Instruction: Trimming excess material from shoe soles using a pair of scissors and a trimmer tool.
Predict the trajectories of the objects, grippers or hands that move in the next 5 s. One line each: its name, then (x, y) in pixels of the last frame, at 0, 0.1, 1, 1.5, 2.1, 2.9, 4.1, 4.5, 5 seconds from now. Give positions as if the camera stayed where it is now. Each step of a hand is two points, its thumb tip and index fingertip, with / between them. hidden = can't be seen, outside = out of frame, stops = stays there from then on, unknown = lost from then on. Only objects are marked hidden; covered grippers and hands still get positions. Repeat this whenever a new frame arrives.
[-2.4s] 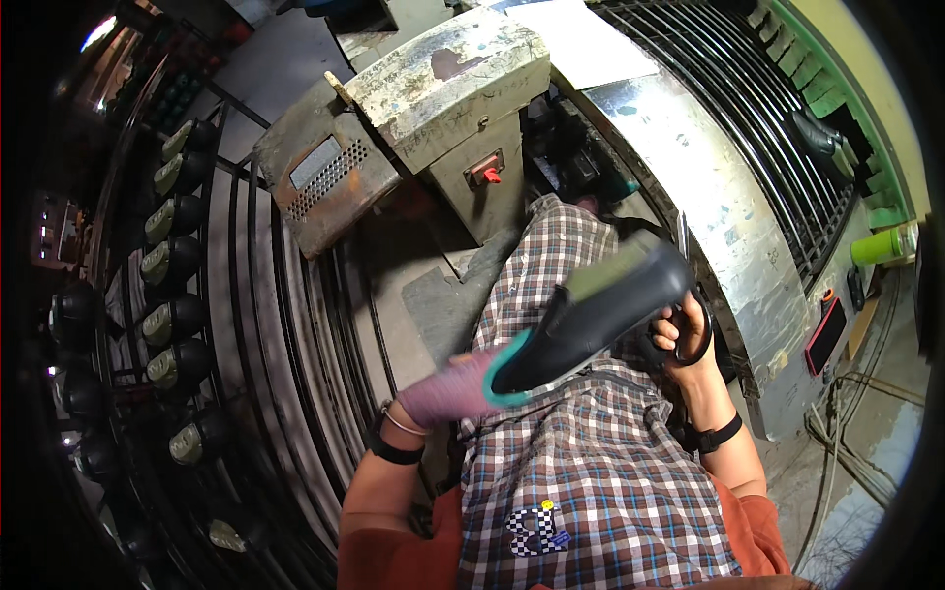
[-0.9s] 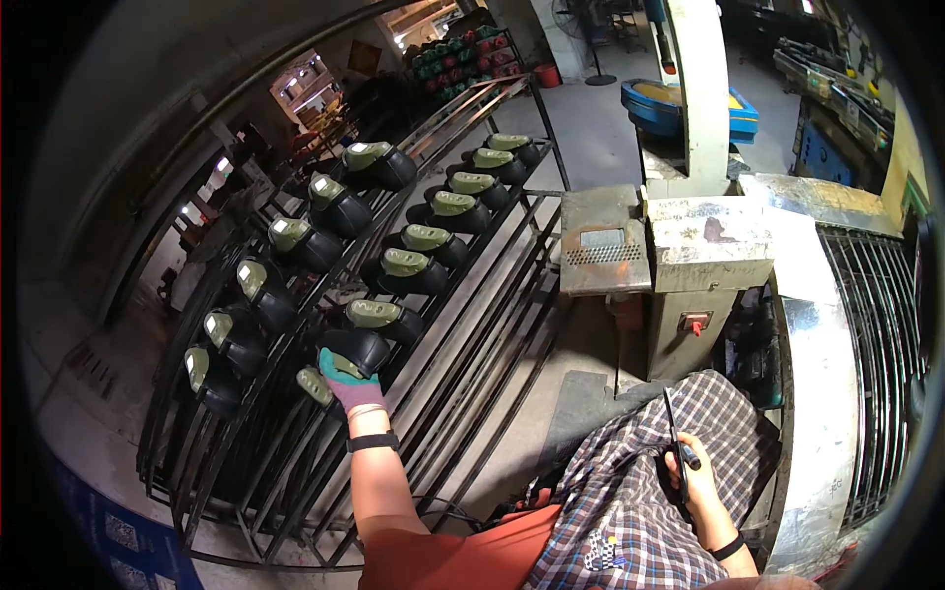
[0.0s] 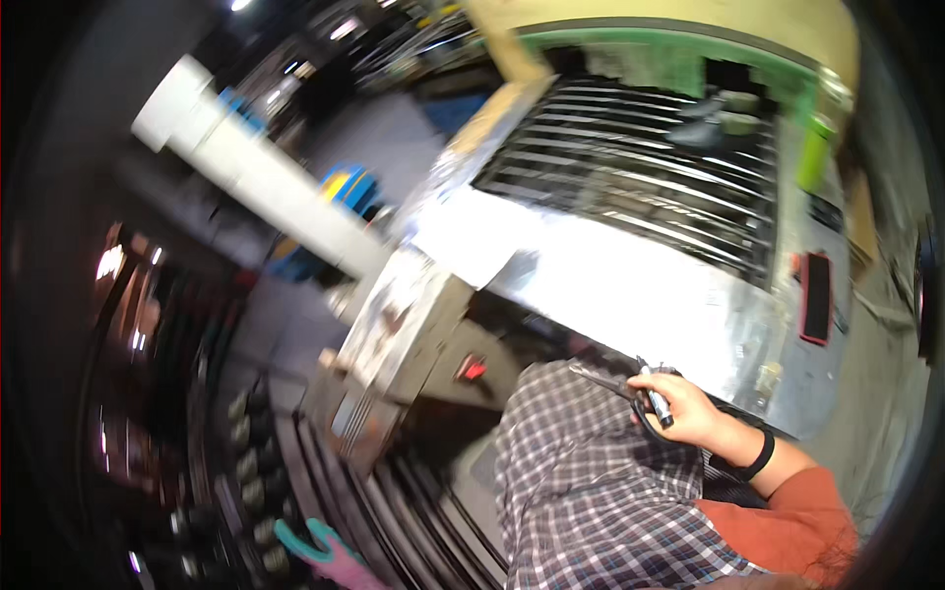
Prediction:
large black-handled scissors: (628, 394) (686, 360) (762, 406) (756, 364) (596, 446) (566, 472) (585, 483) stops
silver marker pen: (657, 400) (708, 371) (781, 400) (774, 373) (632, 449) (600, 472) (614, 471) (605, 470) (614, 470)
black shoe on green last: (712, 133) (712, 133) (732, 147) (676, 229) (538, 456) (546, 459) stops
left hand: (313, 521)/(283, 520) (377, 440)/(339, 424) (695, 164)/(693, 148) (664, 272)/(682, 293) (549, 510)/(564, 493) (561, 522)/(564, 501) (561, 526)/(567, 502) (569, 527)/(572, 503) (568, 523)/(574, 500)
right hand: (646, 417)/(637, 386) (695, 388)/(694, 355) (757, 405)/(763, 395) (764, 385)/(771, 353) (611, 468)/(601, 442) (576, 491)/(568, 473) (621, 492)/(591, 471) (633, 481)/(592, 477) (626, 483)/(593, 471)

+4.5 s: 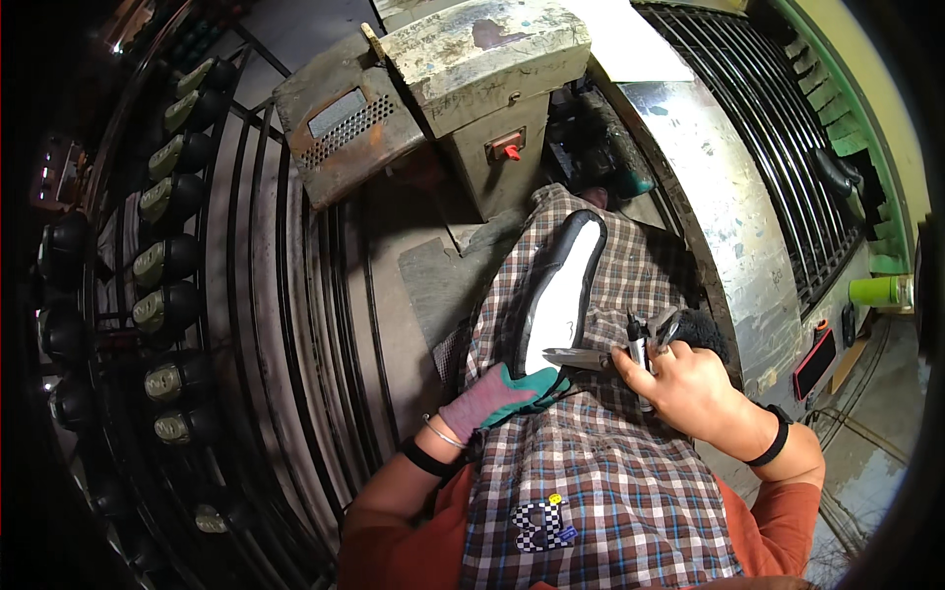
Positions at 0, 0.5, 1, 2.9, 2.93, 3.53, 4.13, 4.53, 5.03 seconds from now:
large black-handled scissors: (605, 360) (602, 356) (598, 359) (706, 278) (706, 277) (722, 303) (693, 304) (671, 323) (701, 293)
silver marker pen: (638, 354) (635, 357) (633, 365) (717, 283) (719, 282) (737, 311) (713, 325) (689, 344) (721, 329)
black shoe on green last: (561, 302) (553, 299) (553, 302) (323, 484) (300, 536) outside outside stops
left hand: (538, 394)/(545, 363) (542, 388)/(550, 361) (532, 381)/(545, 361) (349, 427)/(346, 391) (328, 447)/(318, 411) (225, 543)/(235, 543) (170, 447)/(174, 445) (201, 478)/(195, 473) (188, 485)/(177, 498)
right hand: (657, 383)/(623, 354) (635, 378)/(615, 345) (638, 387)/(612, 350) (710, 296)/(710, 259) (713, 295)/(714, 258) (726, 337)/(729, 292) (709, 332)/(712, 295) (686, 352)/(685, 314) (710, 327)/(718, 289)

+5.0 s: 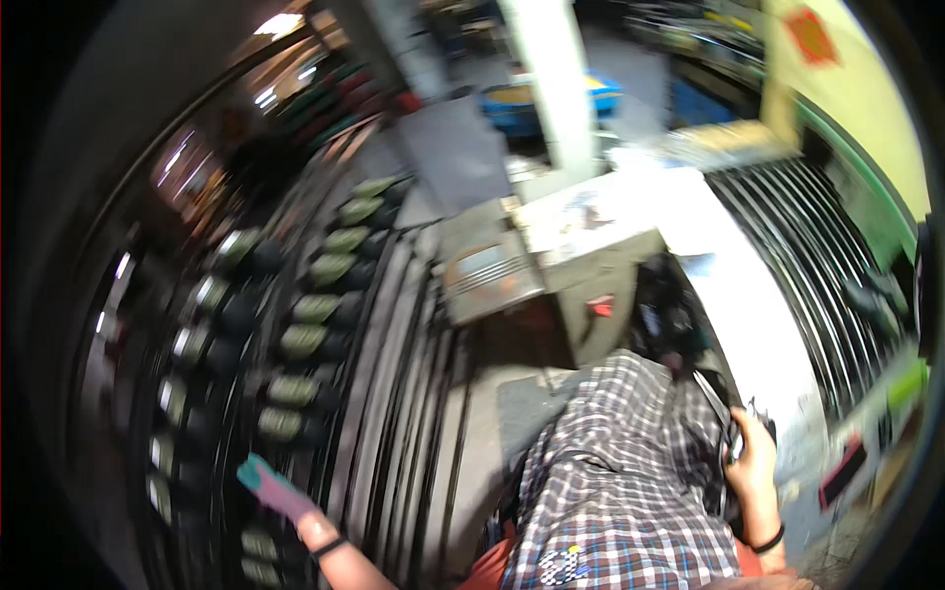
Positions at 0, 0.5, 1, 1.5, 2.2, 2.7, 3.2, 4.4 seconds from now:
large black-handled scissors: (725, 419) (764, 426) (744, 425) (768, 448) (758, 489) (751, 494) (780, 482) (643, 445)
silver marker pen: (742, 451) (769, 443) (753, 435) (768, 469) (764, 507) (756, 516) (782, 501) (663, 467)
black shoe on green last: (269, 572) (245, 547) (268, 547) hidden hidden hidden hidden (274, 489)
black shoe on green last: (871, 307) (871, 307) (871, 307) (871, 307) (871, 307) (875, 323) (779, 346) (627, 411)
left hand: (259, 457)/(237, 461) (231, 524)/(239, 538) (250, 539)/(247, 534) (256, 448)/(241, 451) (819, 311)/(828, 265) (844, 347)/(852, 306) (724, 377)/(718, 356) (589, 412)/(620, 429)
right hand: (731, 448)/(739, 415) (769, 449)/(780, 413) (748, 443)/(755, 409) (766, 467)/(781, 438) (744, 507)/(766, 493) (733, 518)/(760, 497) (769, 501)/(791, 484) (639, 467)/(641, 446)

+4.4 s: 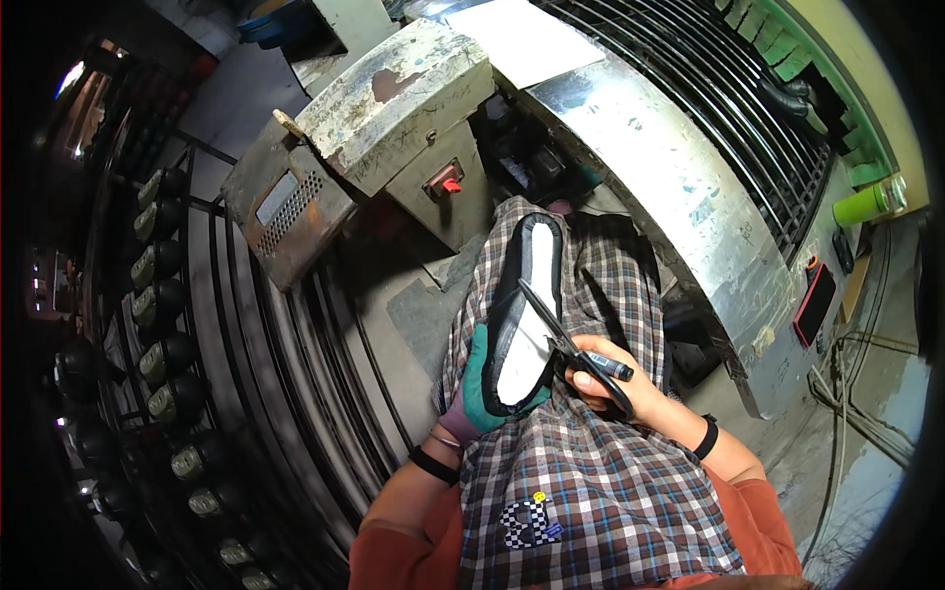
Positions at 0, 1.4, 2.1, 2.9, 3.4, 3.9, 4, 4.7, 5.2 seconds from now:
large black-handled scissors: (567, 347) (577, 370) (559, 358) (583, 322) (689, 265) (702, 264) (704, 264) (705, 277) (736, 323)
silver marker pen: (605, 364) (617, 367) (596, 370) (617, 335) (713, 286) (715, 258) (715, 263) (721, 288) (747, 338)
black shoe on green last: (524, 314) (512, 325) (515, 329) (527, 351) (415, 396) (298, 589) outside hidden hidden
left hand: (479, 329)/(528, 328) (471, 328)/(526, 322) (502, 366)/(522, 330) (529, 379)/(494, 341) (412, 403)/(411, 375) (293, 588)/outside outside (255, 565)/(239, 572) (660, 130)/(649, 77)
right hand: (574, 378)/(564, 346) (626, 390)/(591, 357) (586, 382)/(573, 345) (588, 346)/(578, 320) (713, 299)/(704, 254) (718, 289)/(708, 247) (722, 284)/(711, 245) (725, 304)/(721, 271) (734, 352)/(746, 323)

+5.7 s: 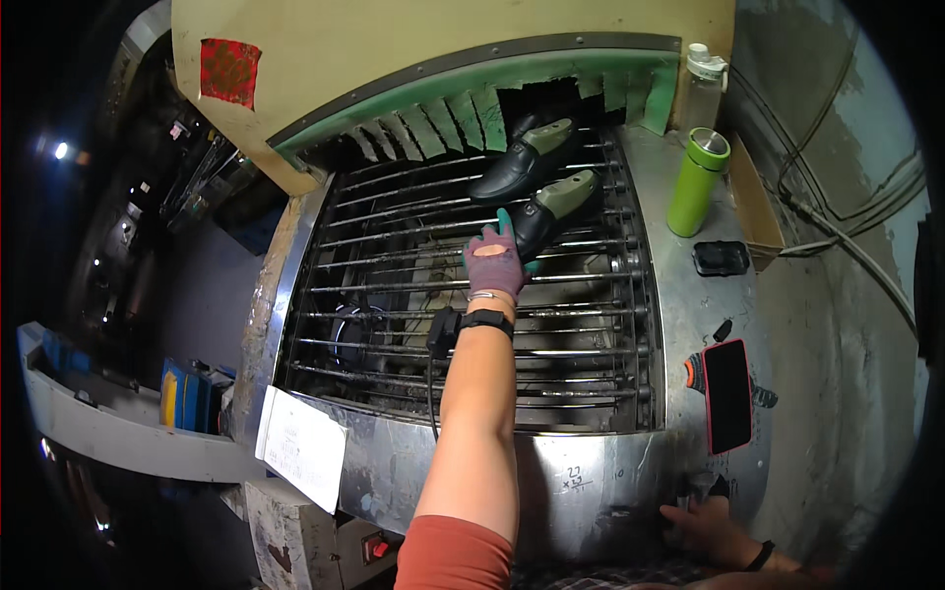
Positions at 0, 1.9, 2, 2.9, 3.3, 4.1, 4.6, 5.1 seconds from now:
large black-handled scissors: (672, 510) outside outside outside outside outside stops
silver marker pen: (694, 499) outside outside outside outside stops
black shoe on green last: (549, 214) outside outside outside outside outside outside outside
left hand: (534, 270)/(497, 215) outside outside outside outside outside outside outside
right hand: (671, 533)/(666, 514) outside outside outside outside outside outside outside

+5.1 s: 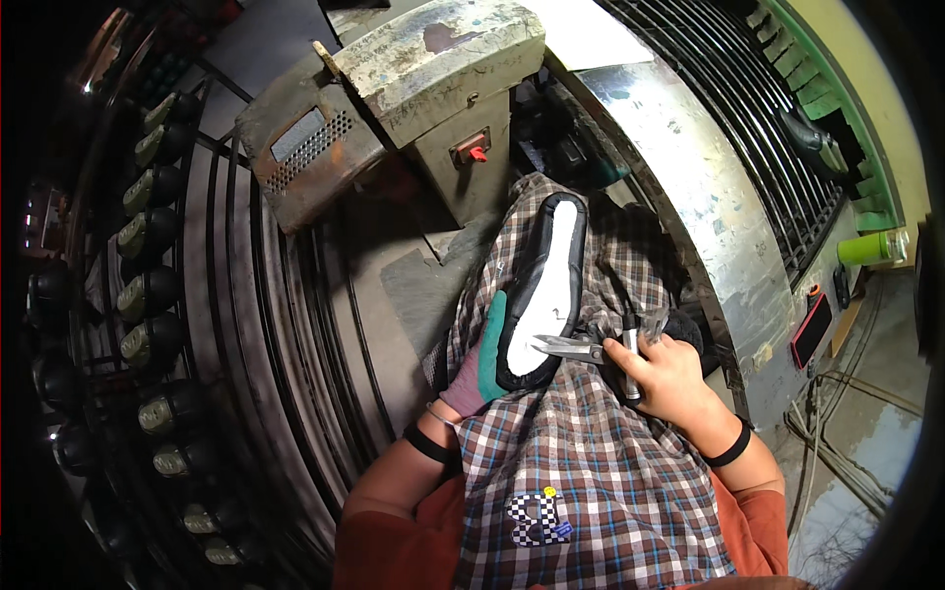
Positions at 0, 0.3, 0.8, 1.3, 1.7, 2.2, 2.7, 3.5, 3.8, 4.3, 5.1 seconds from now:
large black-handled scissors: (591, 351) (623, 298) (624, 308) (587, 288) (626, 308) (710, 272) (754, 325) (732, 338) (753, 323) (663, 313) (588, 319)
silver marker pen: (631, 358) (649, 330) (648, 330) (615, 305) (646, 318) (725, 295) (761, 349) (743, 358) (759, 349) (686, 341) (624, 343)
black shoe on green last: (543, 294) (550, 295) (558, 305) (422, 327) (250, 312) (226, 300) stops
black shoe on green last: (811, 143) (811, 143) (811, 143) (811, 143) (811, 143) (811, 143) (811, 143) (804, 156) (805, 166) (562, 267) (547, 286)
left hand: (545, 363)/(515, 290) (530, 355)/(512, 296) (513, 333)/(498, 297) (408, 334)/(420, 314) (250, 298)/(253, 307) (284, 318)/(272, 305) (706, 149)/(700, 110) (793, 172)/(778, 170) (764, 181)/(753, 196) (536, 346)/(544, 332) (526, 371)/(527, 344)
right hand: (629, 376)/(607, 341) (625, 329)/(631, 293) (618, 332)/(607, 302) (586, 318)/(581, 286) (623, 325)/(623, 297) (704, 301)/(721, 265) (742, 349)/(767, 330) (724, 363)/(743, 348) (744, 350)/(768, 330) (658, 342)/(667, 303) (596, 349)/(580, 319)

